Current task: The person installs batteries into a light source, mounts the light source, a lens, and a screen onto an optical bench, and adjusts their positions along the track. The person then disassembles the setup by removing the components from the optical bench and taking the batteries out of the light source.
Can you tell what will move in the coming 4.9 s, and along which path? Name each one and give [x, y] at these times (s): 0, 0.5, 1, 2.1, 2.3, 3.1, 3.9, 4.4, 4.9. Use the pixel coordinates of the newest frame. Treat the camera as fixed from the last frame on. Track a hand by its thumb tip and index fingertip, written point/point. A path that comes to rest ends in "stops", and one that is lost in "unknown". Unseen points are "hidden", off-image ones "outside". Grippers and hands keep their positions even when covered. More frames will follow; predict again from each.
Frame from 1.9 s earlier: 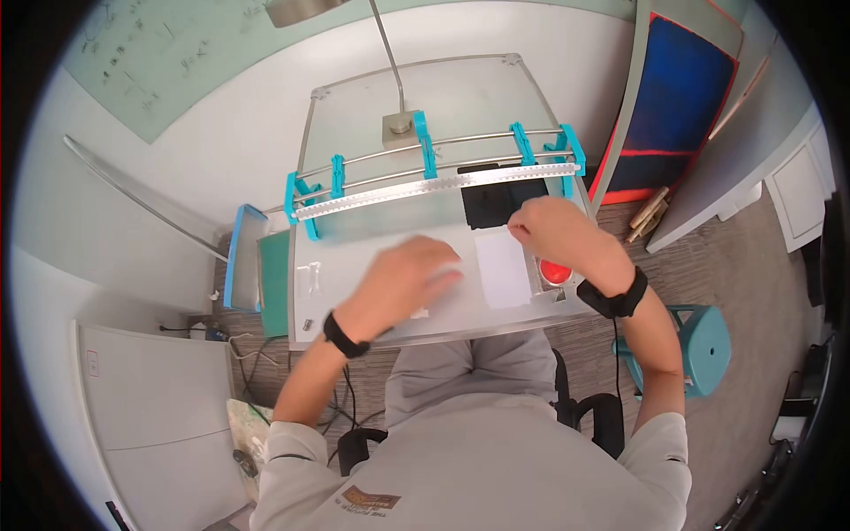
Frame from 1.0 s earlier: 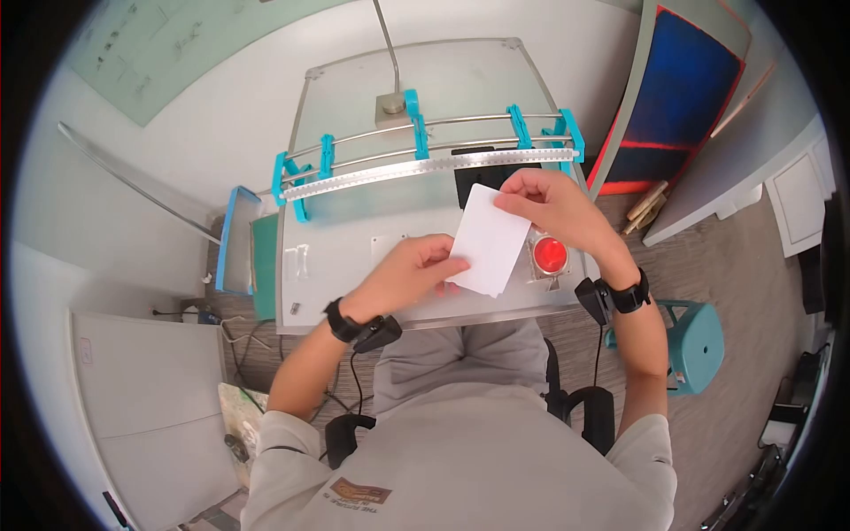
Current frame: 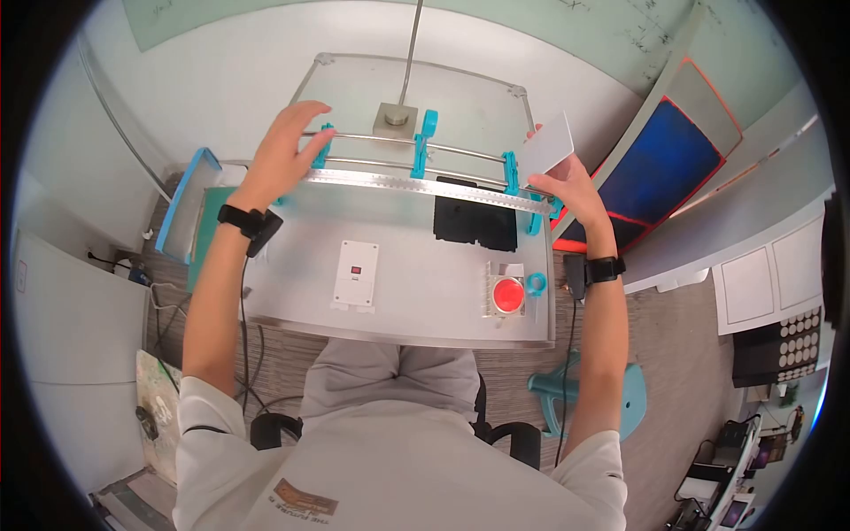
white screen card: [546, 146] [542, 144] [537, 144] [526, 144] stops
white light source box with red switch: [356, 273] [356, 273] [356, 273] [356, 273] [356, 273] [361, 273] [298, 116] [306, 113] [308, 112]
left hand: [331, 139]/[329, 114] [313, 132]/[310, 124] [311, 134]/[312, 127] [314, 136]/[312, 128] [297, 159]/[299, 149] [365, 304]/[352, 263] [302, 145]/[303, 91] [308, 140]/[311, 99] [309, 140]/[312, 98]
right hand: [527, 179]/[537, 130] [527, 173]/[533, 131] [523, 173]/[528, 131] [514, 184]/[523, 135] [560, 179]/[565, 151] [396, 297]/[381, 276] stops

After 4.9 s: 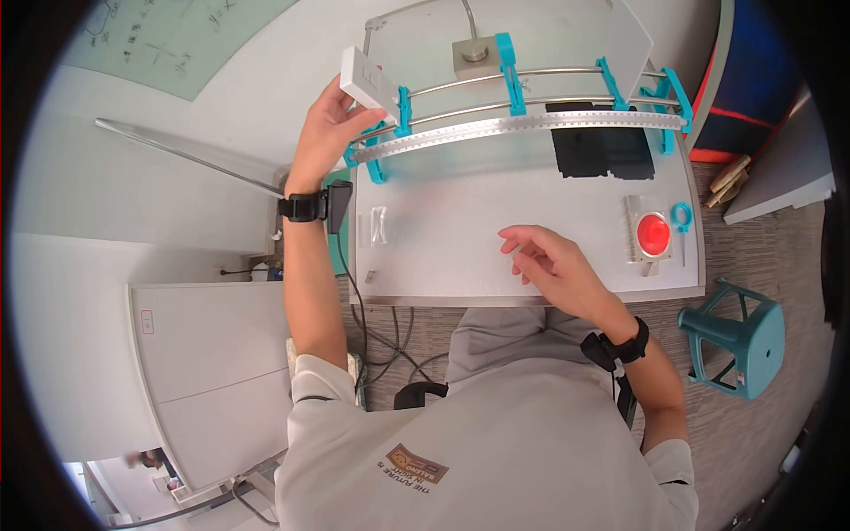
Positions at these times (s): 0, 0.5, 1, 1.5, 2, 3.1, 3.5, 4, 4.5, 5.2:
teal-framed lens on a sliding mount: [510, 69] [510, 69] [510, 69] [510, 69] [510, 69] [509, 69] [514, 68] [508, 69] [493, 72] [477, 75]
left hand: [380, 112]/[366, 69] [384, 116]/[369, 73] [393, 133]/[383, 91] [391, 136]/[381, 91] [388, 135]/[380, 92] [282, 124]/[296, 112] [277, 137]/[290, 130] [284, 128]/[300, 121] [289, 125]/[309, 118] [308, 113]/[332, 104]

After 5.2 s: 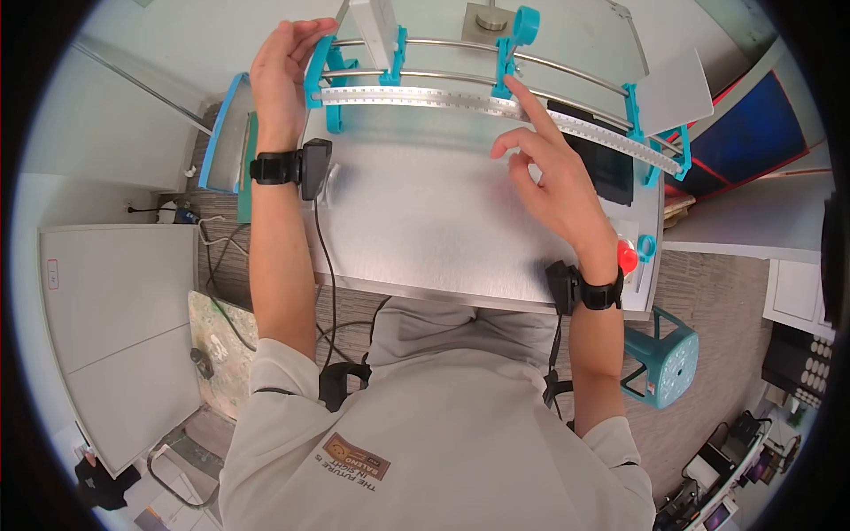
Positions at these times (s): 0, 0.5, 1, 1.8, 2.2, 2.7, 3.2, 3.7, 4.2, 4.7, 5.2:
teal-framed lens on a sliding mount: [514, 49] [508, 47] [504, 46] [499, 45] stops
left hand: [283, 26]/[316, 23] [287, 26]/[316, 27] [287, 27]/[317, 26] [289, 27]/[319, 27] [289, 27]/[319, 27] [290, 27]/[320, 27] [289, 28]/[319, 27] [296, 28]/[319, 21] [312, 40]/[320, 22] stops
right hand: [523, 163]/[508, 155] [515, 165]/[500, 159] [511, 167]/[496, 162] [507, 170]/[495, 164] [504, 169]/[492, 163] [503, 169]/[490, 160] [500, 171]/[490, 155] [609, 213]/[605, 193] [662, 150]/[678, 107] [635, 148]/[647, 101] [633, 143]/[645, 102]

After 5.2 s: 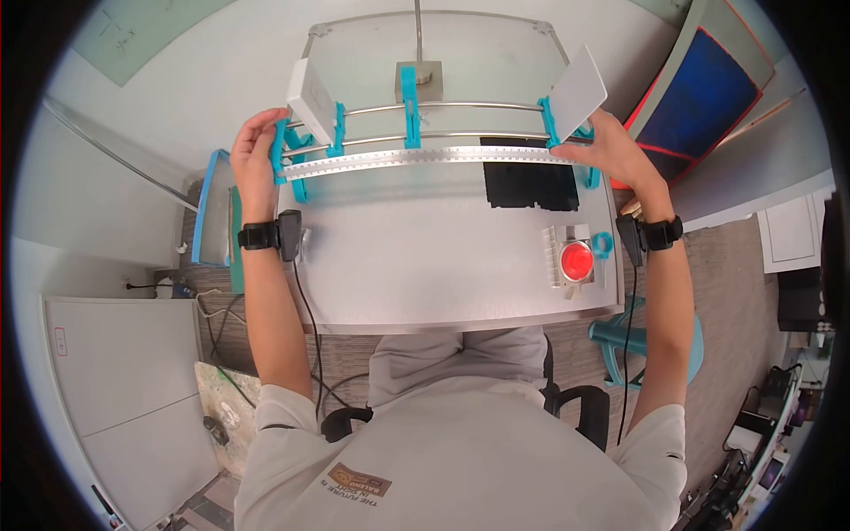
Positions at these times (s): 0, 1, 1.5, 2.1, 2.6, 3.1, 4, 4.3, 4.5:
white screen card: [576, 93] [546, 88] [532, 86] [524, 85] [519, 83] [513, 82] stops
teal sliding screen holder: [549, 122] [522, 120] [509, 119] [502, 119] [497, 118] stops
right hand: [557, 151]/[563, 110] [528, 149]/[535, 102] [517, 149]/[521, 100] [509, 149]/[512, 100] [504, 152]/[503, 89] stops

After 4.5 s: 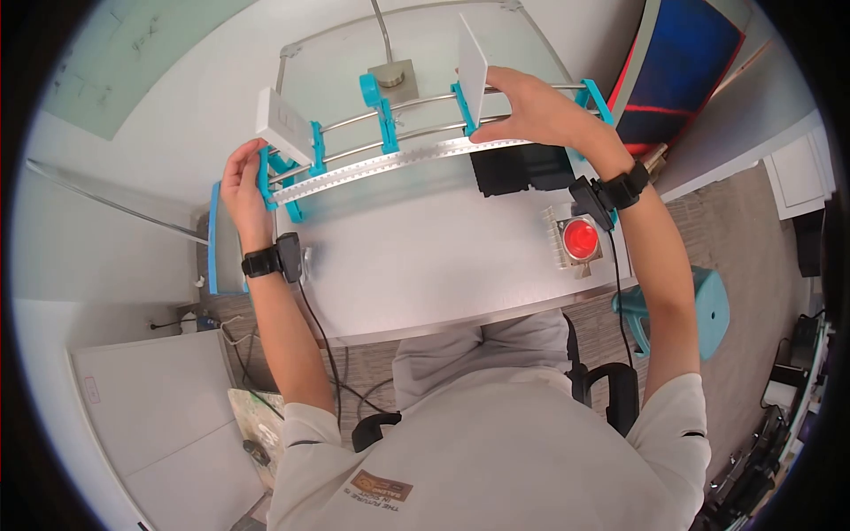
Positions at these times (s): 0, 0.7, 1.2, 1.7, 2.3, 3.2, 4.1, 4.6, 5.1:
white screen card: [473, 70] [503, 68] [520, 66] [533, 66] [546, 66] [554, 66] stops
teal sliding screen holder: [464, 109] [490, 105] [504, 104] [516, 102] [527, 101] [534, 102] stops
right hand: [478, 140]/[467, 74] [506, 134]/[494, 73] [518, 134]/[512, 74] [528, 131]/[524, 77] [540, 128]/[537, 81] [546, 129]/[540, 79] [551, 127]/[545, 80] [563, 124]/[561, 69] [480, 230]/[464, 211]

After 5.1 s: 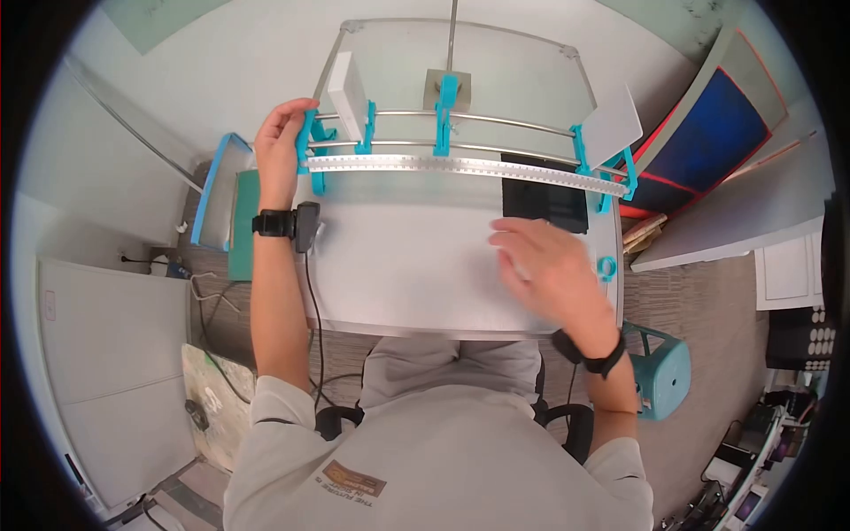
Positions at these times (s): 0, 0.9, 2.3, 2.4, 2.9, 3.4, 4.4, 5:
teal-framed lens on a sliding mount: [445, 110] [456, 110] [510, 116] [512, 117] [522, 119] [526, 121] stops
right hand: [510, 253]/[503, 232] [469, 202]/[464, 155] [507, 212]/[516, 160] [508, 212]/[518, 160] [520, 214]/[529, 161] [540, 212]/[533, 160] [554, 215]/[552, 167] [625, 215]/[630, 169]

